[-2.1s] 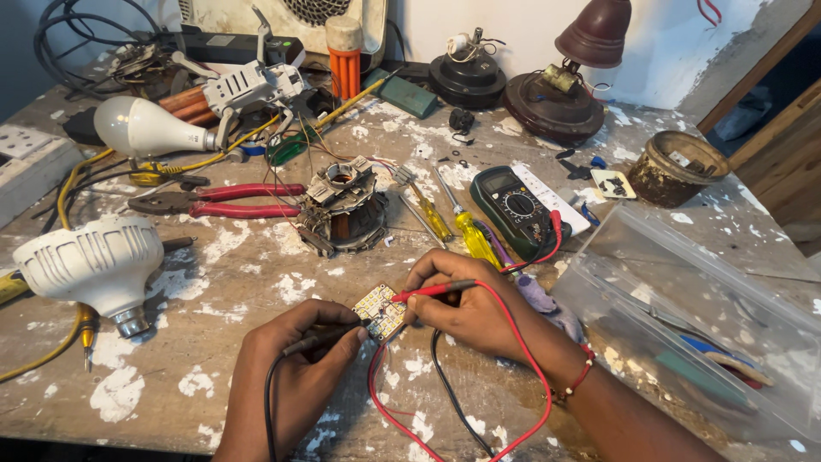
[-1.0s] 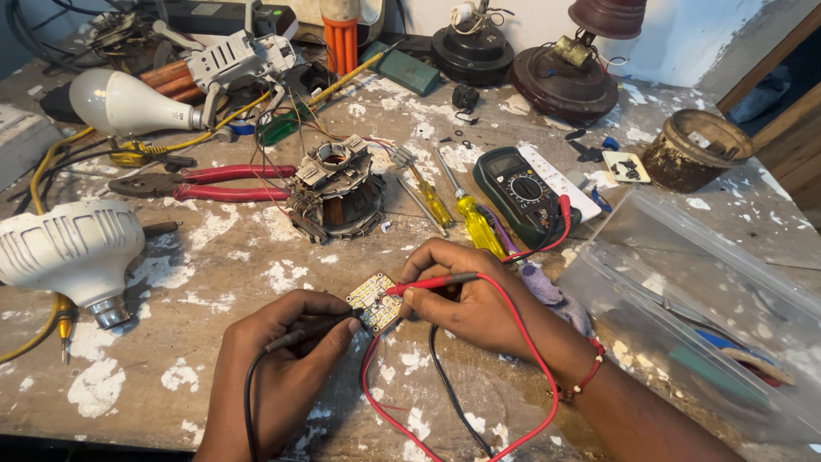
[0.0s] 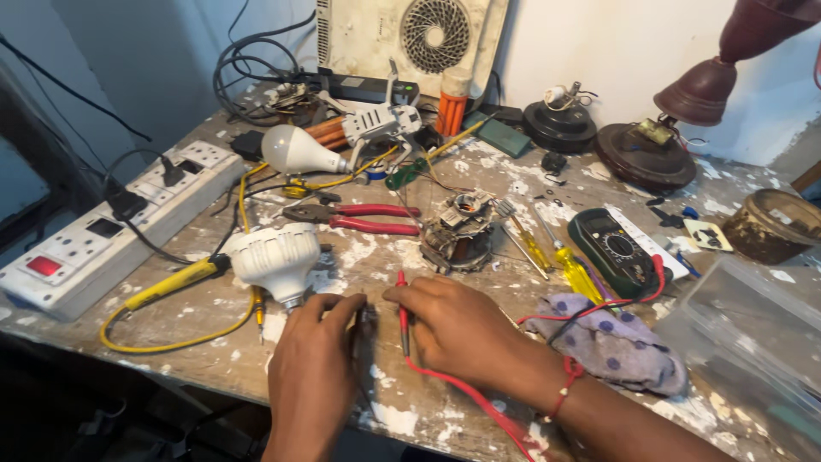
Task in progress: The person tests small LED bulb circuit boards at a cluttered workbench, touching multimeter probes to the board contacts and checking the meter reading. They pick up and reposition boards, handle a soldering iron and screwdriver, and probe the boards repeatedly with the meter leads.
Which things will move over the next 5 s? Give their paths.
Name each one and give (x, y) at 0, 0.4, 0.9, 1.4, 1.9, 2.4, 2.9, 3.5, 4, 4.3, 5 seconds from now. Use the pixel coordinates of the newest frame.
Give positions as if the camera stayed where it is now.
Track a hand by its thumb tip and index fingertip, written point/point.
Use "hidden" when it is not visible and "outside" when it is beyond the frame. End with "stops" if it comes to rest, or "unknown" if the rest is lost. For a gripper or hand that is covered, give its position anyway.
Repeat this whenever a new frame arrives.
yellow soldering iron with cord and plug: (177, 281) (177, 281) (212, 266) (198, 276) (177, 341) (222, 318) (323, 305) (348, 331) (337, 347) (325, 338) (433, 193)
large ribbed white LED bulb: (277, 261) (277, 261) (277, 261) (273, 248) (279, 247) (318, 246) stops
red multimeter probe: (403, 312) (391, 329) (410, 316) stops
left hand: (355, 329)/(361, 296) (339, 331)/(337, 287) (193, 276)/(178, 245) (179, 286)/(160, 260) (163, 345)/(137, 324) (194, 331)/(178, 304) (245, 323)/(247, 297) (246, 251)/(245, 221) (183, 276)/(194, 261) (118, 274)/(143, 264) (279, 244)/(288, 236)
right hand: (419, 326)/(388, 294) (407, 325)/(379, 286) (290, 276)/(320, 199) (246, 263)/(290, 198) (264, 266)/(301, 202) (209, 305)/(223, 305) (282, 274)/(278, 295) (304, 369)/(327, 332) (292, 384)/(323, 340) (285, 382)/(306, 336) (433, 146)/(401, 166)

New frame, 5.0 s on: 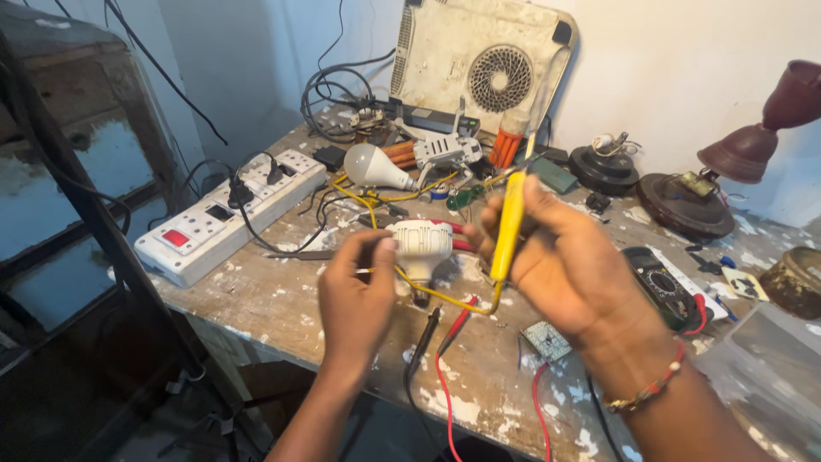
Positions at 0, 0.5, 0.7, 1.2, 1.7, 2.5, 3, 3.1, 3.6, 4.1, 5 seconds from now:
yellow soldering iron with cord and plug: (511, 216) (569, 94) (635, 65) (648, 79) (513, 164) (450, 125) (481, 89) (477, 105) (395, 161) (378, 189) (375, 192)
white drone body: (445, 150) (445, 150) (445, 150) (445, 150) (445, 150) (445, 150) (445, 150) (445, 150) (445, 150) (442, 149) (590, 109)
left hand: (392, 242)/(393, 237) (398, 230)/(376, 185) (360, 200)/(343, 161) (359, 141)/(354, 135) (392, 116)/(394, 96) (418, 149)/(408, 106) (402, 173)/(397, 146) (408, 159)/(397, 136) (381, 125)/(392, 136) (372, 138)/(381, 159) (376, 143)/(382, 163)
right hand: (537, 176)/(507, 189) (602, 58)/(580, 64) (669, 25)/(652, 28) (677, 34)/(650, 48) (488, 132)/(481, 143) (419, 116)/(431, 133) (454, 85)/(463, 93) (448, 97)/(455, 104) (380, 156)/(383, 161) (453, 173)/(441, 142) (585, 127)/(599, 106)

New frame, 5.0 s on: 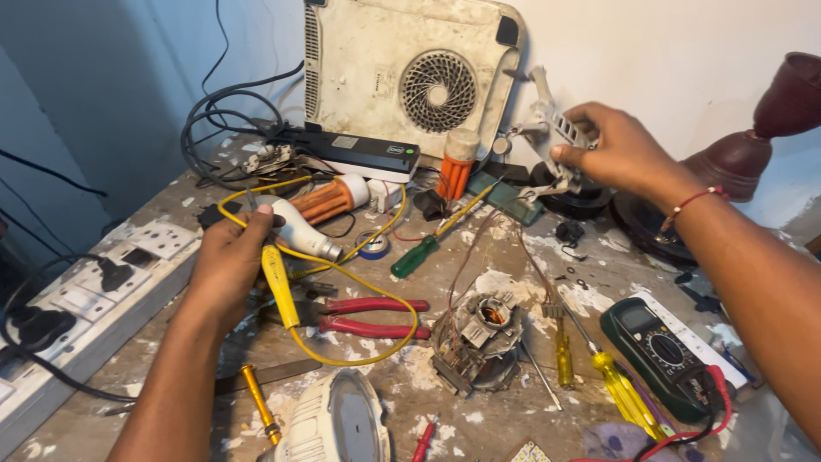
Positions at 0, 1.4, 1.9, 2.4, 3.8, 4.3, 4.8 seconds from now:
yellow soldering iron with cord and plug: (277, 277) (279, 280) (283, 282) (282, 290) (236, 302) (211, 310) (219, 298)
white drone body: (561, 136) (527, 221) stops
orange CFL bulb with white base: (330, 199) (315, 204) (375, 161) (483, 235) (471, 216) stops
black laptop power adapter: (362, 153) (362, 153) (362, 153) (362, 153) (283, 146) (213, 121) (213, 121)
left hand: (267, 207)/(284, 232) (265, 207)/(275, 220) (265, 212)/(270, 224) (269, 218)/(273, 227) (242, 206)/(261, 211) (223, 210)/(244, 216) (216, 211)/(229, 220)
right hand: (553, 154)/(567, 123) (342, 219)/(319, 191) (398, 184)/(385, 141) (494, 249)/(473, 208) (380, 175)/(378, 148) (345, 186)/(333, 175) (345, 181)/(339, 170)

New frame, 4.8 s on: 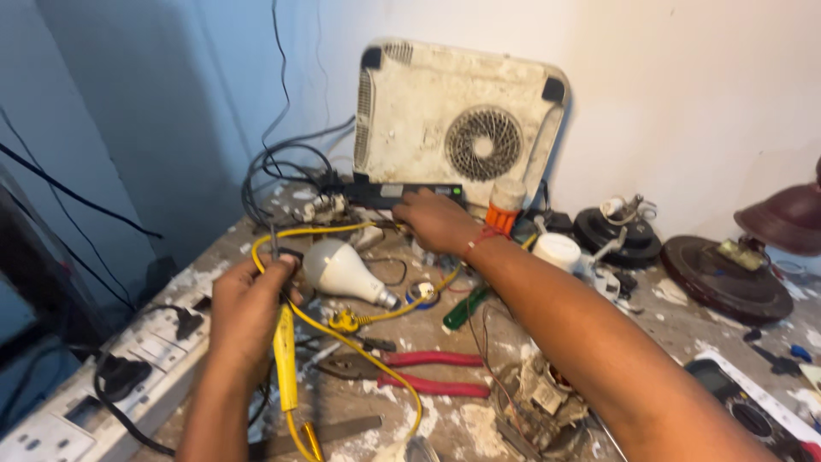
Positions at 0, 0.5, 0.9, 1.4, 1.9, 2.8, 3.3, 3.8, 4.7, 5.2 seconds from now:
yellow soldering iron with cord and plug: (285, 349) (306, 320) (305, 305) (316, 331) (260, 346) (262, 355) (273, 363) (281, 376) (294, 335) (186, 433)
left hand: (287, 261)/(297, 269) (262, 253)/(275, 260) (257, 252)/(272, 260) (306, 241)/(331, 252) (270, 253)/(283, 259) (288, 267)/(291, 276) (306, 277)/(288, 279) (319, 287)/(302, 284) (303, 307)/(297, 278) (197, 405)/(173, 378)
right hand: (402, 230)/(395, 219) (408, 216)/(407, 208) (408, 203)/(389, 196) (386, 267)/(362, 251) (388, 246)/(382, 264) (452, 214)/(457, 228) (639, 70)/(633, 80) (425, 183)/(431, 161) (392, 253)/(390, 232) (361, 272)/(368, 236)

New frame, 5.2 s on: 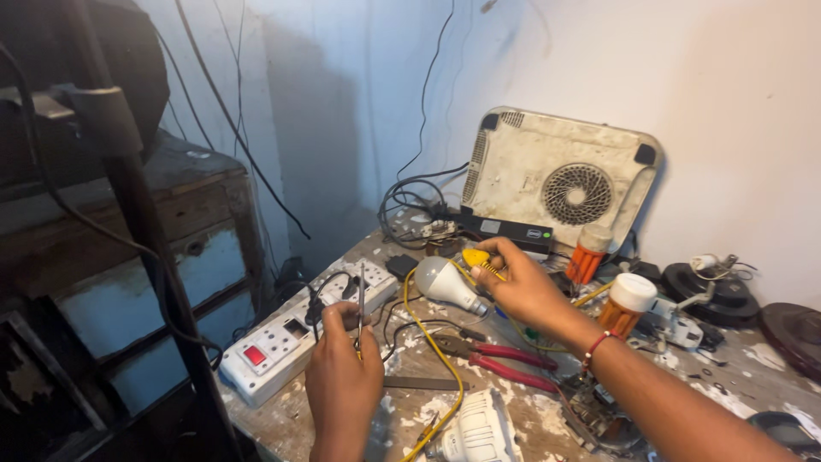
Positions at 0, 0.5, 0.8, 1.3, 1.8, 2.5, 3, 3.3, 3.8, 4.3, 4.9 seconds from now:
yellow soldering iron with cord and plug: (358, 346) (361, 369) (361, 375) stops
left hand: (366, 331)/(354, 313) (372, 357)/(365, 343) (371, 361)/(368, 350) (371, 364)/(354, 345) (376, 365)/(332, 343) (376, 363)/(332, 350) (376, 364)/(334, 351) (376, 365)/(335, 352) (376, 366)/(333, 357) (375, 367)/(333, 359) (375, 369)/(341, 354)
right hand: (472, 271)/(479, 249) (429, 271)/(430, 255) (403, 268)/(404, 254) (380, 264)/(382, 249) (377, 268)/(375, 256) (387, 272)/(380, 266) (378, 275)/(375, 263) (377, 274)/(374, 262) (398, 272)/(368, 263) (403, 273)/(369, 268) (405, 282)/(369, 267)

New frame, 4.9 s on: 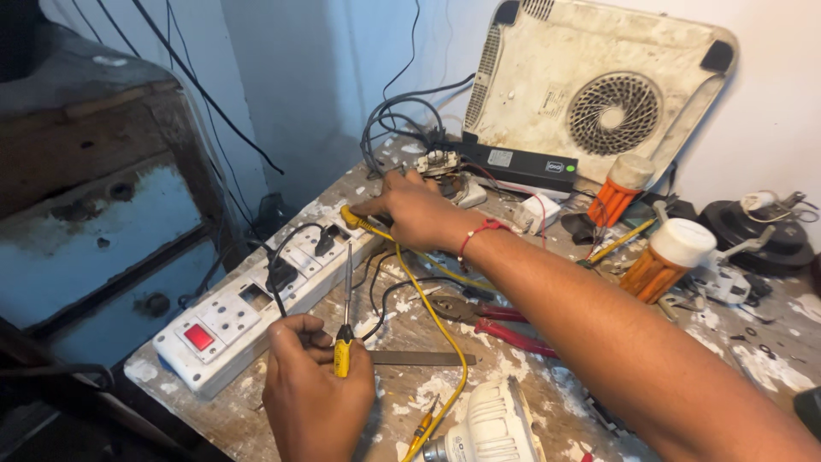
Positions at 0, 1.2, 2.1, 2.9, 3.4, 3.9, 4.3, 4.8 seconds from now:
yellow soldering iron with cord and plug: (343, 357) (324, 454) (334, 461) outside outside outside outside outside
large ribbed white LED bulb: (491, 425) (491, 425) (491, 425) (509, 448) (704, 330) (706, 349) (776, 328) outside
thin black cable: (384, 302) (373, 329) (387, 292) (398, 293) stops
left hand: (359, 345)/(314, 329) (334, 394)/(275, 379) (349, 404)/(304, 384) (349, 419)/(317, 385) (345, 418)/(316, 403) (354, 447)/(319, 421) (402, 420)/(365, 395) (711, 416)/(672, 369)
right hand: (395, 231)/(350, 213) (397, 333)/(388, 324) (400, 337)/(410, 321) outside/(466, 418) (725, 420)/(687, 289) (730, 439)/(704, 321) (810, 414)/(809, 294) outside

